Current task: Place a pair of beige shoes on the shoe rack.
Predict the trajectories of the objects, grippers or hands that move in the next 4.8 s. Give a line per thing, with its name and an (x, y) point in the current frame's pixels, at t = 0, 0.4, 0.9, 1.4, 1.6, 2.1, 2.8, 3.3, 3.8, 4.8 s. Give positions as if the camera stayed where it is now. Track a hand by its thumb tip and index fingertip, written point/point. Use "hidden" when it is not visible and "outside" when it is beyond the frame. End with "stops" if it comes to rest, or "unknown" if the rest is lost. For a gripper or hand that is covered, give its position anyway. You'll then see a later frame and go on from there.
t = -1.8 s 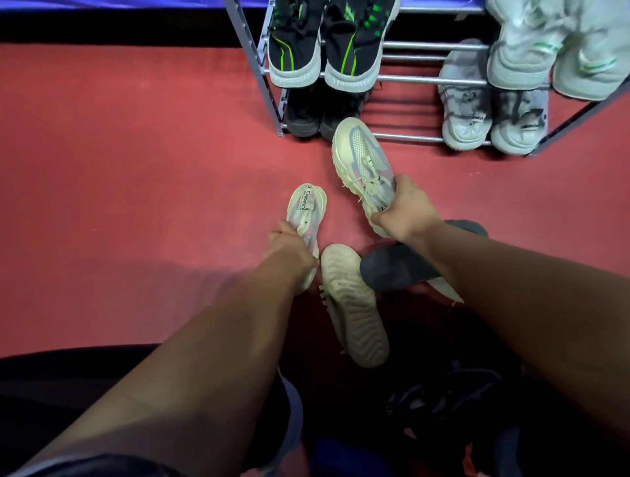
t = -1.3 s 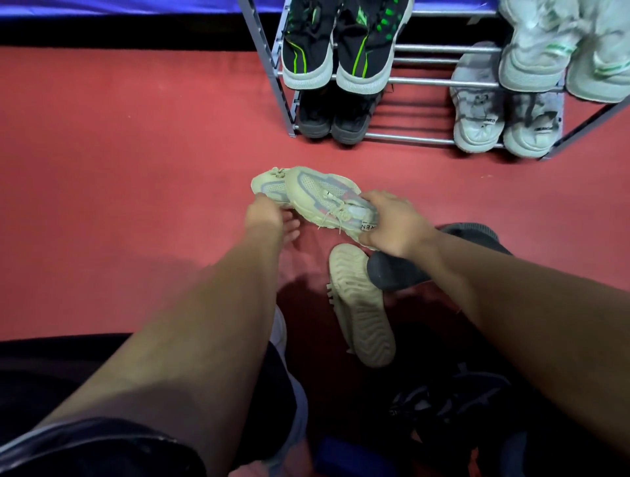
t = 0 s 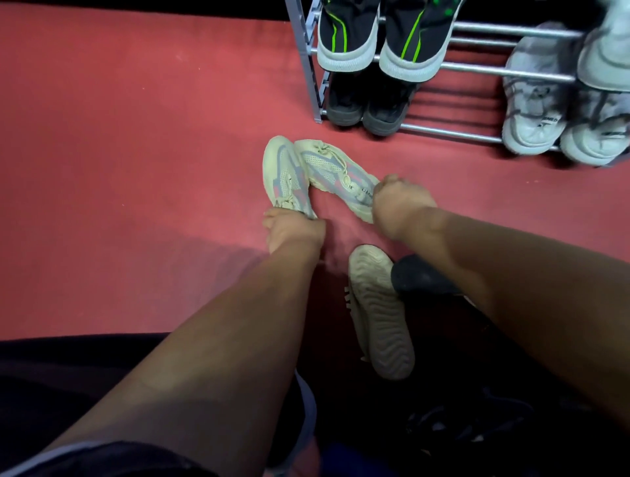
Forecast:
beige sneaker with grey and pink panels: (340, 179) (355, 187) (354, 182) (423, 177) (467, 130) outside outside outside outside outside
beige sneaker with grey and pink panels: (288, 183) (287, 198) (295, 202) (341, 230) (335, 192) outside outside outside outside outside
left hand: (314, 222)/(264, 216) (333, 232)/(272, 225) (340, 231)/(272, 223) (354, 264)/(326, 252) (339, 234)/(306, 238) outside outside outside outside (435, 297)/(414, 286)
right hand: (389, 208)/(386, 193) (359, 232)/(393, 203) (366, 227)/(391, 186) (456, 215)/(479, 204) (506, 182)/(555, 200) unknown

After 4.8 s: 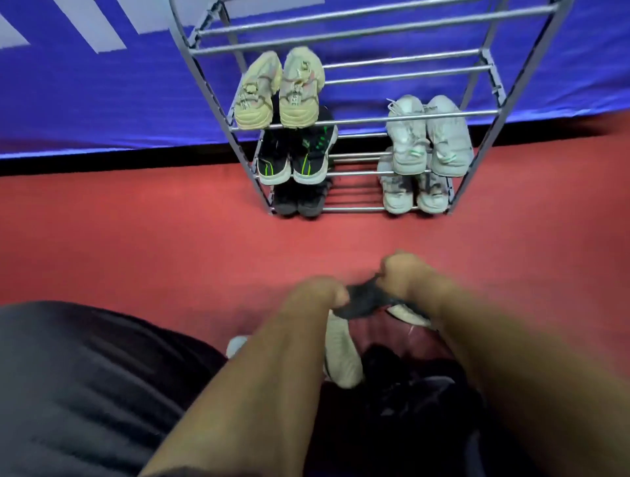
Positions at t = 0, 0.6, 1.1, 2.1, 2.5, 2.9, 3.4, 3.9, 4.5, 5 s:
beige sneaker with lime accents: (342, 349) (331, 333) (321, 282) (311, 278) (317, 282) (318, 285) (315, 278) (328, 220) (358, 72) (403, 55)
beige sneaker with lime accents: (411, 317) (411, 317) (433, 312) (418, 316) (372, 268) (361, 274) (358, 262) (379, 209) (465, 53) (479, 33)
left hand: (345, 295)/(336, 296) (350, 353)/(338, 357) (334, 327)/(323, 313) (321, 307)/(299, 304) (334, 315)/(305, 308) (342, 313)/(309, 306) (338, 306)/(319, 302) (347, 251)/(326, 242) (363, 105)/(342, 116) (422, 82)/(379, 87)
right hand: (377, 281)/(385, 278) (405, 347)/(407, 313) (411, 332)/(423, 295) (425, 312)/(436, 316) (387, 256)/(373, 281) (365, 305)/(379, 296) (363, 298)/(385, 285) (393, 223)/(405, 227) (469, 79)/(490, 96) (461, 68)/(487, 80)

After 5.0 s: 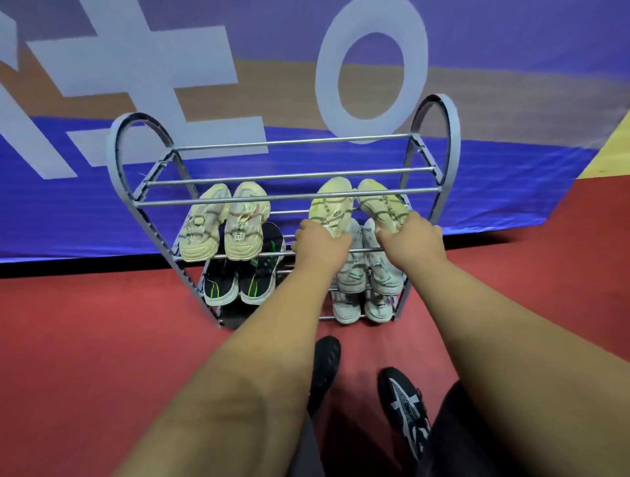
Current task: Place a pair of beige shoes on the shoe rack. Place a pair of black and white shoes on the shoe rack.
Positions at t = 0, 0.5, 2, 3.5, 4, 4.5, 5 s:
beige sneaker with lime accents: (332, 208) (338, 209) (353, 213) stops
black and white sneaker: (406, 413) (406, 413) (406, 413) (379, 409) (380, 392) (386, 376) (372, 369)
black and white sneaker: outside outside outside outside (348, 471) (358, 457) (294, 395)
left hand: (349, 233)/(314, 230) (355, 229)/(319, 226) (294, 283)/(286, 291) outside/(339, 467) (316, 408)/(321, 401) outside/(330, 434) (291, 433)/(265, 399)
right hand: (379, 223)/(402, 228) (369, 233)/(401, 227) (358, 265)/(365, 265) (374, 445)/(397, 398) (376, 428)/(400, 391) (386, 415)/(405, 380) (362, 396)/(385, 370)

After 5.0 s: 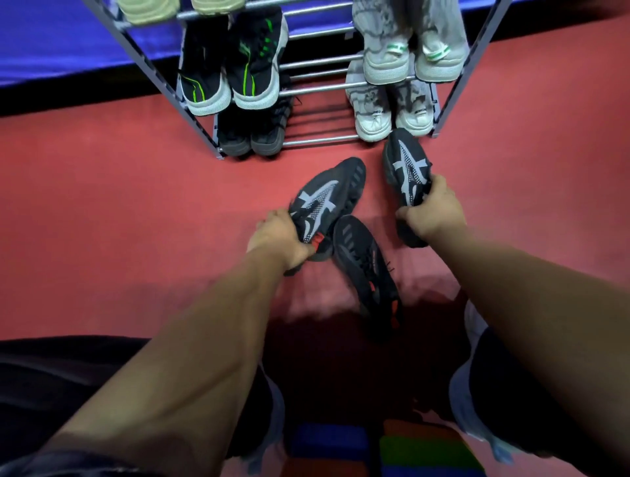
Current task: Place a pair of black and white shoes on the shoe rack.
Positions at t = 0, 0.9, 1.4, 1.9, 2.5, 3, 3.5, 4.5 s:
black and white sneaker: (409, 182) (335, 191) outside hidden outside outside outside outside
black and white sneaker: (317, 210) (278, 206) outside hidden outside outside outside outside
left hand: (316, 249)/(284, 221) (297, 249)/(278, 234) (21, 19)/(4, 23) outside outside outside outside outside
right hand: (395, 211)/(423, 185) (342, 225)/(354, 192) outside outside outside outside outside outside

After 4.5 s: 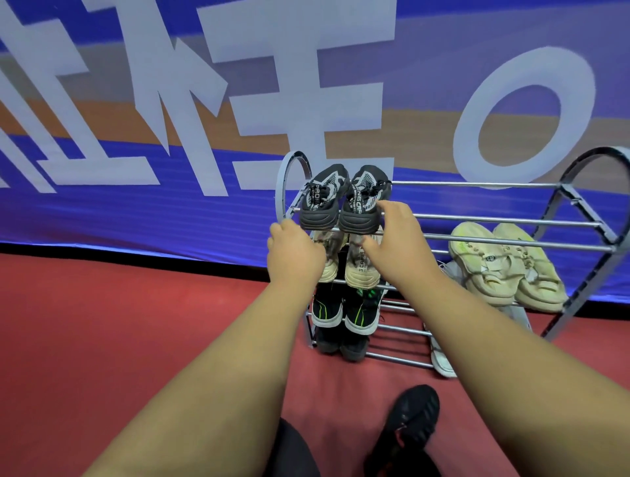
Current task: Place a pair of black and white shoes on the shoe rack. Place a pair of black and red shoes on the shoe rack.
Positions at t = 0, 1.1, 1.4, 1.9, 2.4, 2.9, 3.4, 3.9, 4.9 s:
black and red sneaker: (404, 428) (406, 427) (404, 428) (393, 440) (398, 434) (426, 329) (461, 212) (463, 186) (490, 197)
black and red sneaker: (413, 465) outside outside (460, 469) (479, 462) outside outside outside (604, 180)
left hand: (312, 246)/(296, 234) outside/(375, 452) outside/(374, 447) outside/(361, 460) outside/(379, 466) (419, 382)/(387, 372) (476, 271)/(456, 285) (493, 212)/(456, 219) (547, 230)/(493, 220)
right hand: (368, 238)/(373, 208) outside outside outside (464, 460)/(497, 452) (550, 352)/(591, 365) outside (568, 217)/(584, 224) (546, 214)/(569, 202)

